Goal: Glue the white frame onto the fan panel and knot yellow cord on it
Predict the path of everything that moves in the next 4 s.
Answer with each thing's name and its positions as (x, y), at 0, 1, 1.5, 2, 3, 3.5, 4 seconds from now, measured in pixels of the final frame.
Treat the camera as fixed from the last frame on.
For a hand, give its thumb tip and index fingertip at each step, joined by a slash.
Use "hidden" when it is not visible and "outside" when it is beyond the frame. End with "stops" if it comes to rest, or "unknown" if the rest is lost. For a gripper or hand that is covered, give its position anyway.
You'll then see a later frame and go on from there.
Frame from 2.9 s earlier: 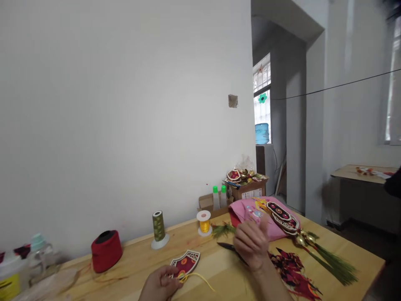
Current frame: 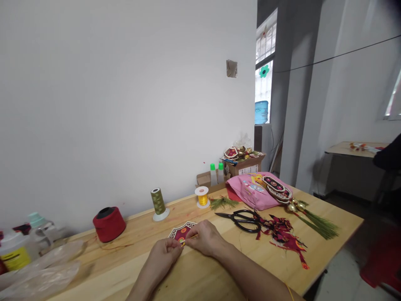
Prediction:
left hand: (185, 246)/(182, 251) (187, 243)/(183, 259) (183, 240)/(185, 237) (185, 243)/(187, 249) (187, 245)/(179, 258) (185, 244)/(182, 256) (179, 243)/(169, 255)
right hand: (186, 240)/(184, 240) (185, 234)/(186, 235) (184, 235)/(185, 234) (185, 234)/(185, 234) (183, 236)/(184, 237) (182, 236)/(182, 236) (174, 238)/(175, 237)

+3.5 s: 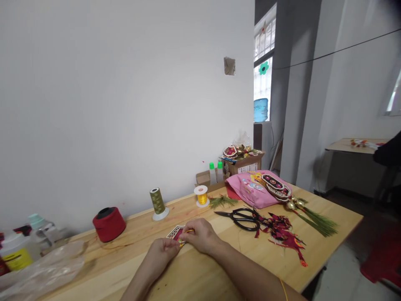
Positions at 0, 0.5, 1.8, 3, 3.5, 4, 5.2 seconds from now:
yellow cord: (181, 243) (178, 243) (171, 237) (182, 238) (180, 236) (180, 235) (176, 237)
left hand: (184, 244)/(181, 255) (178, 243)/(169, 255) (178, 236)/(179, 231) (180, 240)/(179, 243) (178, 238)/(178, 242) (178, 237)/(178, 239) (176, 240)/(180, 242)
right hand: (181, 236)/(182, 236) (173, 238)/(174, 237) (180, 225)/(183, 229) (178, 232)/(181, 232) (178, 230)/(180, 231) (182, 225)/(186, 229) (179, 225)/(182, 236)

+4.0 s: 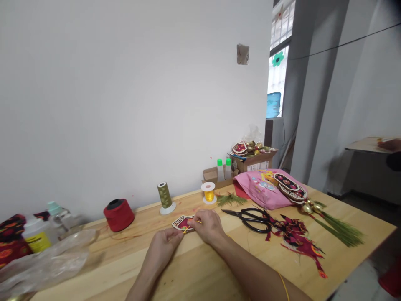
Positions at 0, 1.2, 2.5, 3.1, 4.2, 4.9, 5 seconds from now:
yellow cord: (186, 230) (182, 232) (196, 246) (202, 273) (199, 260) (172, 234) (171, 234)
left hand: (184, 232)/(185, 234) (183, 235)/(186, 237) (182, 230)/(184, 241) (185, 236)/(181, 245) (179, 232)/(181, 228) (181, 231)/(184, 230) (181, 233)/(184, 231)
right hand: (188, 220)/(192, 224) (186, 220)/(189, 231) (190, 226)/(188, 231) (199, 205)/(202, 231) (182, 249)/(178, 248) (180, 236)/(179, 236) (179, 237)/(180, 236)

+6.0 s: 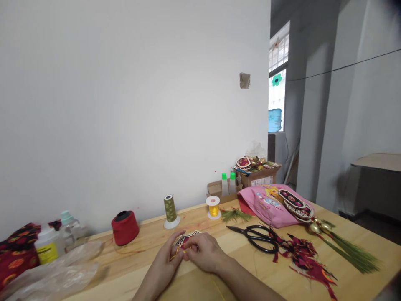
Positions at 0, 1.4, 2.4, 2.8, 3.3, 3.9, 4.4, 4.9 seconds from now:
yellow cord: (177, 251) (210, 234) (207, 235) (212, 236) (190, 254) (190, 256) (186, 255) (185, 255)
black scissors: (256, 237) (256, 237) (256, 237) (256, 237) (256, 237) (256, 237) (251, 240) (245, 230)
right hand: (188, 252)/(184, 252) (221, 202)/(222, 207) (227, 207)/(217, 204) (225, 201)/(224, 204) (211, 262)/(204, 248) (252, 298)/outside (265, 255)/(258, 250) unknown

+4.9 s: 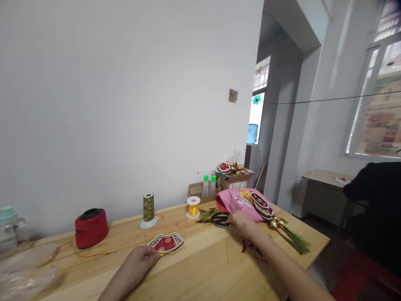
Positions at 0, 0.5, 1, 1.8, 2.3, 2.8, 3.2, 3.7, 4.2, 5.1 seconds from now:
yellow cord: (162, 254) (162, 254) (162, 253) (163, 255) (163, 251) (167, 250) (169, 250) (171, 250) hidden hidden
left hand: (163, 251)/(156, 264) (162, 251)/(155, 263) (164, 250)/(157, 263) (161, 256)/(156, 268) (166, 250)/(159, 265) (167, 250)/(161, 266) (168, 248)/(160, 263) (172, 251)/(167, 268) (169, 251)/(156, 266) (167, 255)/(154, 268)

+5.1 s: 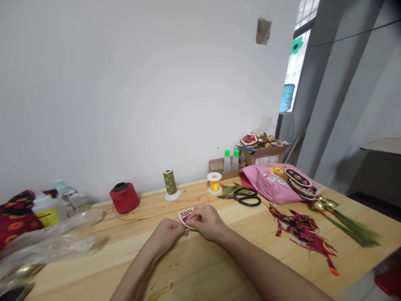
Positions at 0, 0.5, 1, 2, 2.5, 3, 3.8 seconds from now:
left hand: (188, 226)/(177, 237) (186, 224)/(179, 236) (190, 225)/(187, 236) (190, 224)/(181, 236) (191, 222)/(193, 224) unknown
right hand: (189, 221)/(186, 222) (190, 218)/(188, 218) (192, 214)/(190, 215) (196, 210)/(193, 207) (193, 218)/(190, 220) (206, 205)/(204, 209) (195, 222)/(194, 224)

